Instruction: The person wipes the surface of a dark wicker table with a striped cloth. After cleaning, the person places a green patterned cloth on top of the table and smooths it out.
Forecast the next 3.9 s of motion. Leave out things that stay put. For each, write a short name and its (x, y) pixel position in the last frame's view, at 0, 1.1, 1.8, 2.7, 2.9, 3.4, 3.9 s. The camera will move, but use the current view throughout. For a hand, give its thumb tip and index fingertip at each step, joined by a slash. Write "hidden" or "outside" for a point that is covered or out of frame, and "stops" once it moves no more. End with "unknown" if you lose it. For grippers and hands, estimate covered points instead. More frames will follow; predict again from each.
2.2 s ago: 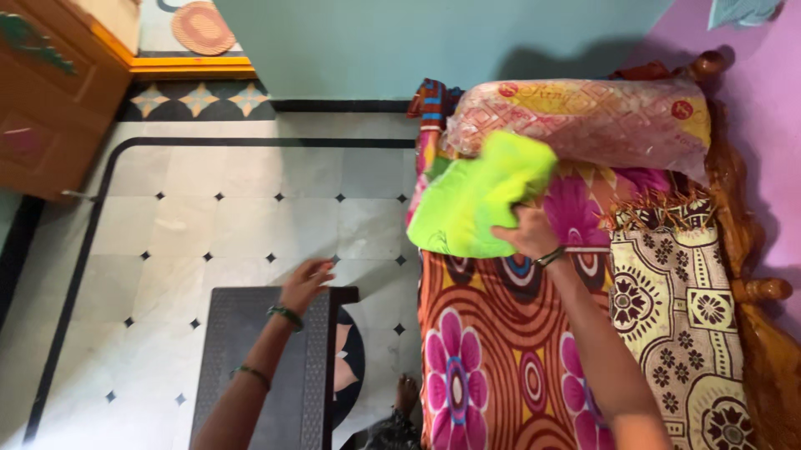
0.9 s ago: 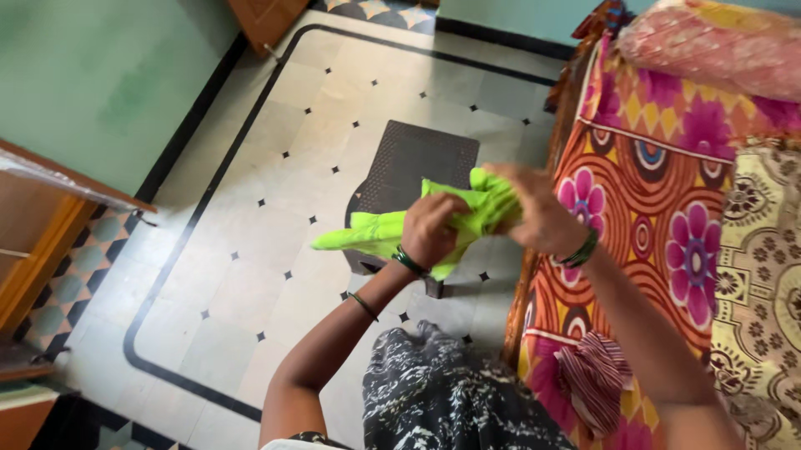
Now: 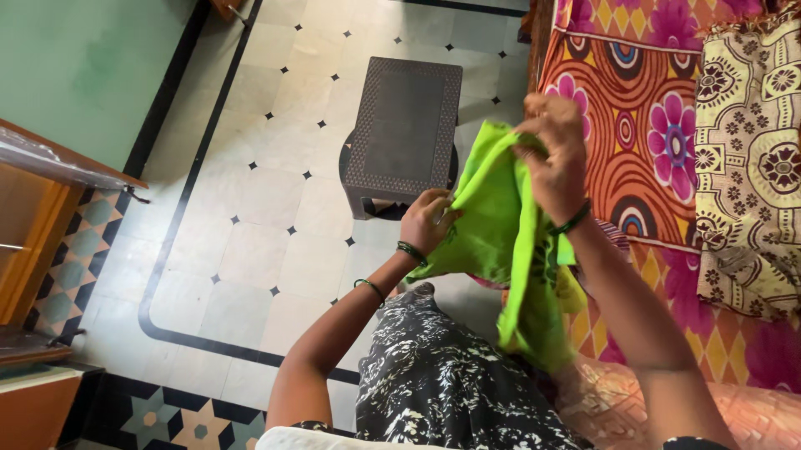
green patterned cloth: (507, 225) (323, 172) (398, 260) (400, 183) (396, 194) (430, 166) (473, 169)
left hand: (460, 213)/(450, 202) (188, 147)/(196, 138) (372, 235)/(363, 187) (317, 183)/(322, 165) (321, 188)/(315, 172) (438, 192)/(406, 162) (320, 136)/(317, 131)
right hand: (519, 143)/(526, 135) (484, 114)/(493, 115) (401, 115)/(403, 115) (485, 108)/(488, 112) (480, 116)/(484, 115) (495, 133)/(492, 122) (666, 102)/(650, 103)

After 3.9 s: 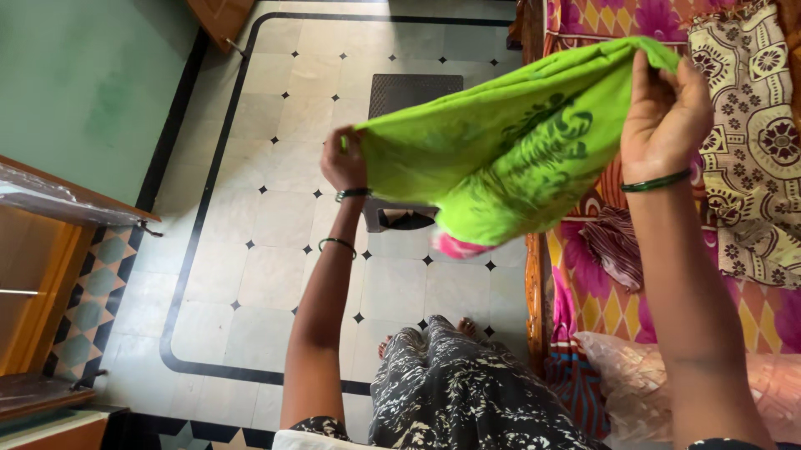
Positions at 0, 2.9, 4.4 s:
green patterned cloth: (511, 148) outside (411, 87)
left hand: (355, 133)/(352, 129) outside (346, 129)/(355, 130)
right hand: (695, 63)/(680, 66) outside (479, 113)/(492, 114)

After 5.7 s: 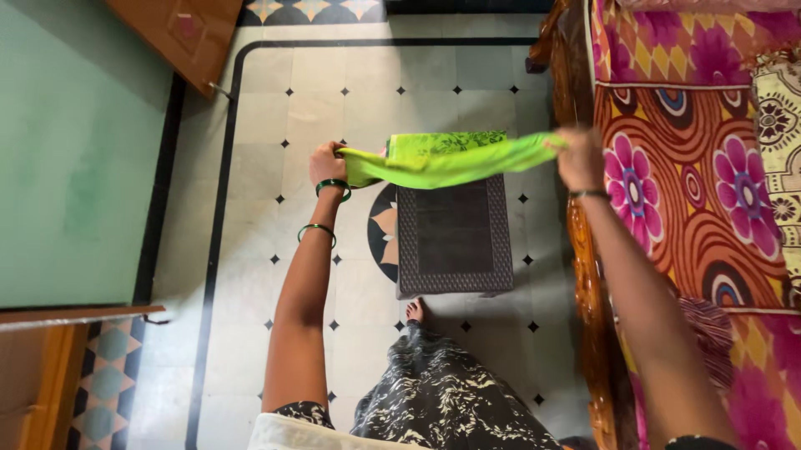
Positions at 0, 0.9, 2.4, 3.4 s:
left hand: (334, 157)/(343, 149) (475, 50)/(461, 18) (504, 26)/(486, 7) (456, 49)/(453, 31)
right hand: (547, 142)/(551, 136) (483, 108)/(495, 63) (472, 77)/(484, 10) (458, 65)/(466, 59)

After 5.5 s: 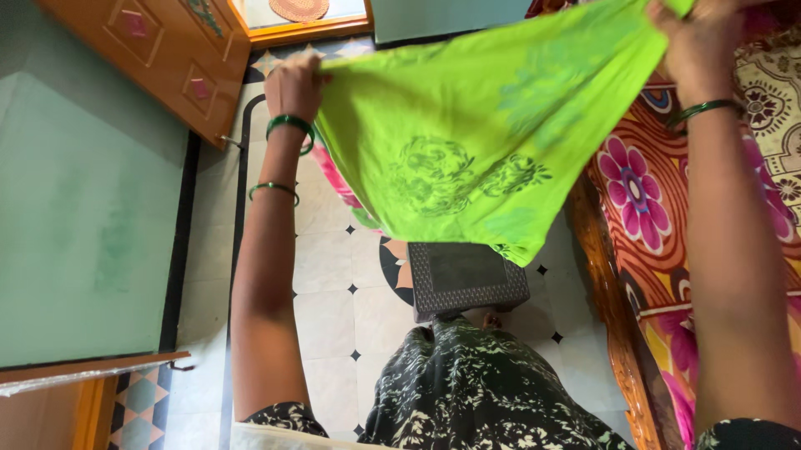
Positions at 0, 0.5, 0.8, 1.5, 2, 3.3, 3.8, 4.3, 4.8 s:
green patterned cloth: (466, 138) (453, 157) (473, 64) (458, 224) (457, 227) (462, 209) (457, 230) (463, 240) (457, 237)
left hand: (329, 74)/(318, 72) (344, 87)/(335, 87) outside (389, 286)/(389, 286) (399, 310)/(394, 304) (390, 265)/(392, 255) (384, 301)/(386, 297) (368, 330)/(374, 322) (484, 344)/(473, 309)
right hand: (637, 28)/(647, 21) (566, 79)/(575, 81) (608, 66)/(612, 61) (553, 269)/(560, 263) (545, 279)/(551, 271) (583, 237)/(583, 235) (553, 280)/(555, 279) (575, 328)/(578, 322) (489, 323)/(490, 317)

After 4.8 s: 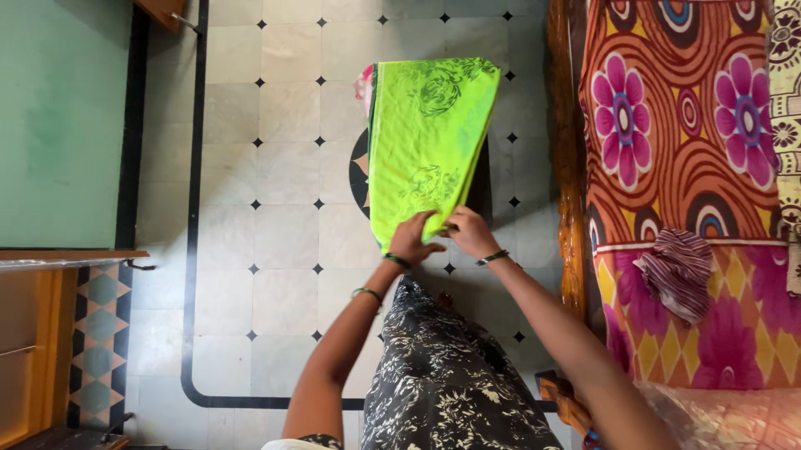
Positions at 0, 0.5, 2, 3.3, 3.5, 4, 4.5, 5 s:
green patterned cloth: (423, 140) (423, 130) (336, 103) (402, 110) (418, 127) (418, 126) (413, 133) (420, 148)
left hand: (439, 250)/(432, 215) (427, 211)/(422, 206) (214, 60)/(213, 66) unknown
right hand: (447, 230)/(448, 224) (433, 207)/(433, 182) (468, 78)/(464, 72) (501, 172)/(506, 172) (514, 179)/(522, 176) (481, 195)/(483, 195) (466, 151)/(470, 149) (441, 98)/(453, 93)

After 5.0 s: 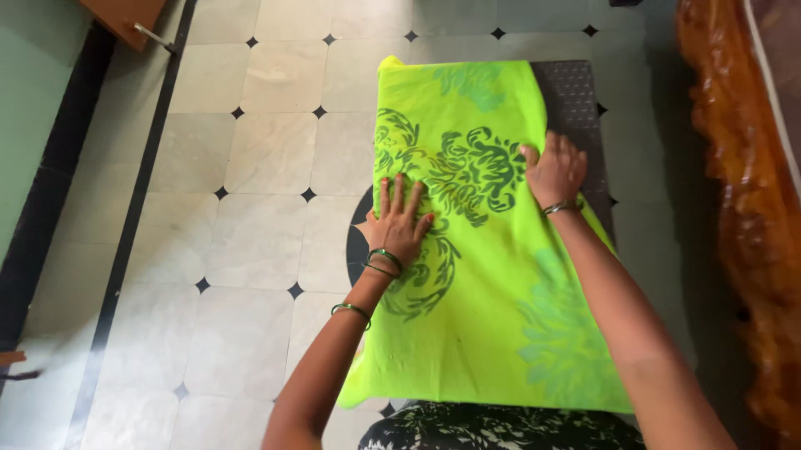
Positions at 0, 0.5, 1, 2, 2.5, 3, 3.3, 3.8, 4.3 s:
green patterned cloth: (473, 238) (472, 243) (470, 243) (487, 215) (489, 215) (495, 232) (504, 242) (497, 277) (506, 304)
left hand: (426, 216)/(412, 184) (389, 201)/(401, 200) (347, 91)/(323, 91) (446, 136)/(424, 101) (435, 124)/(402, 94) (417, 115)/(387, 103) (417, 162)/(401, 133) (381, 259)/(362, 254) (426, 316)/(407, 271)
right hand: (522, 148)/(549, 140) (530, 142)/(539, 128) (589, 119)/(595, 94) (584, 67)/(587, 40) (594, 56)/(616, 19) (524, 136)/(534, 105) (596, 237)/(623, 201) (633, 329)/(667, 316) (582, 353)/(603, 310)

